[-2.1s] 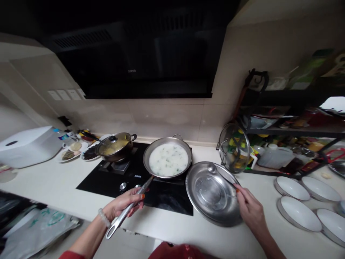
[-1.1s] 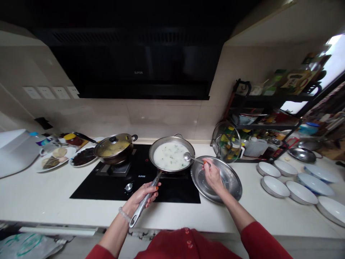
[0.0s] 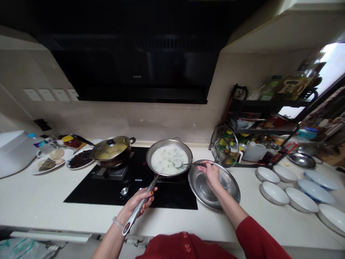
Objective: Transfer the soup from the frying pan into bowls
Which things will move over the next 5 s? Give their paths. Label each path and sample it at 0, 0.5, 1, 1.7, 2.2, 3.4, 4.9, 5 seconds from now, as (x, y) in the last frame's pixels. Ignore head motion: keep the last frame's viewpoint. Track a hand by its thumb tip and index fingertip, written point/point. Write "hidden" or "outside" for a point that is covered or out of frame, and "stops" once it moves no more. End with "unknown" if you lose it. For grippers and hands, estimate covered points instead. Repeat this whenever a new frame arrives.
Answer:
metal ladle: (189, 165) (194, 162) (221, 180) (225, 170) (175, 164) (185, 161) (219, 170) (212, 162)
right hand: (206, 161)/(204, 162) (215, 161)/(214, 161) (241, 179)/(241, 181) (245, 184)/(246, 184) (197, 178)/(195, 171) (199, 164)/(195, 162) (234, 183)/(229, 177) (227, 174)/(222, 169)

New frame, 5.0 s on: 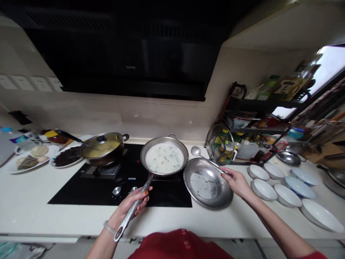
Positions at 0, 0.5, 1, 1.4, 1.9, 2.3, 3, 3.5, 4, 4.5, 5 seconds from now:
metal ladle: (208, 160) (179, 159) (180, 161) (186, 160) (210, 168) (213, 183) (186, 156) (180, 160) (182, 160) (201, 163) (214, 183)
right hand: (222, 173)/(218, 168) (192, 164)/(187, 162) (194, 163)/(190, 163) (202, 163)/(198, 162) (227, 175)/(221, 173) (236, 201)/(223, 190) (199, 164)/(194, 160) (194, 163)/(190, 160) (196, 163)/(193, 162) (217, 170)/(213, 167) (235, 195)/(225, 188)

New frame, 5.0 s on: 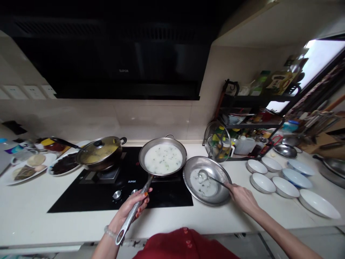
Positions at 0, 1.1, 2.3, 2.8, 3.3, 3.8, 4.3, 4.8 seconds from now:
metal ladle: (213, 180) (180, 159) (211, 171) (216, 172) (183, 156) (179, 158) (182, 159) (207, 167)
left hand: (148, 194)/(151, 190) (150, 198)/(147, 179) stops
right hand: (234, 190)/(225, 184) (191, 161)/(188, 160) (227, 178)/(222, 176) (232, 185)/(226, 178) (195, 163)/(190, 160) (192, 162)/(189, 160) (195, 163)/(193, 161) (223, 174)/(218, 172)

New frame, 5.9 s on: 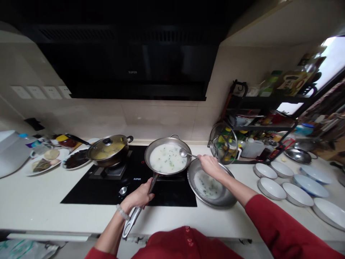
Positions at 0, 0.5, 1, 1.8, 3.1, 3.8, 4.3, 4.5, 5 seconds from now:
metal ladle: (191, 155) (184, 160) (186, 160) (214, 175) (184, 158) (186, 159) (214, 173) (220, 181) (203, 157)
right hand: (203, 161)/(198, 159) (197, 163)/(195, 160) (200, 163)/(197, 161) (232, 182)/(226, 179) (197, 162)/(193, 161) (201, 163)/(198, 162) (232, 181)/(226, 178) (240, 194)/(232, 188) (219, 169)/(214, 163)

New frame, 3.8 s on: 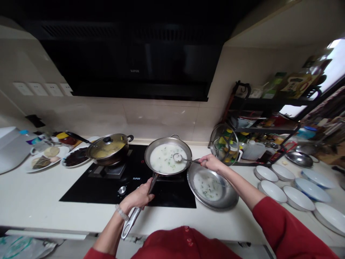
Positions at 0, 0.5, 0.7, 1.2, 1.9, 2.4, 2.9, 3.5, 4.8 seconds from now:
metal ladle: (187, 160) (214, 175) (220, 183) (204, 158) (185, 161) (184, 162) (195, 159) (219, 182) (184, 160)
right hand: (201, 165)/(198, 163) (232, 183)/(226, 180) (241, 197)/(232, 190) (220, 171)/(215, 165) (198, 164)/(195, 162) (199, 166)/(195, 164) (213, 164)/(208, 162) (240, 198)/(230, 189) (197, 165)/(194, 163)

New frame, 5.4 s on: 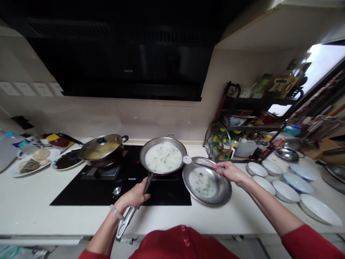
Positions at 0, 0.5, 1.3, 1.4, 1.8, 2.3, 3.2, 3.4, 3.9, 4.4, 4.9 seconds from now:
metal ladle: (199, 164) (213, 180) (174, 162) (173, 162) (174, 162) (197, 161) (195, 158) (182, 158) (185, 159) (188, 161) (191, 163)
right hand: (215, 172)/(211, 169) (236, 199)/(225, 188) (186, 165)/(181, 163) (185, 165)/(181, 163) (190, 165)/(186, 164) (213, 167)/(208, 165) (210, 169)/(205, 163) (196, 165)/(192, 162) unknown

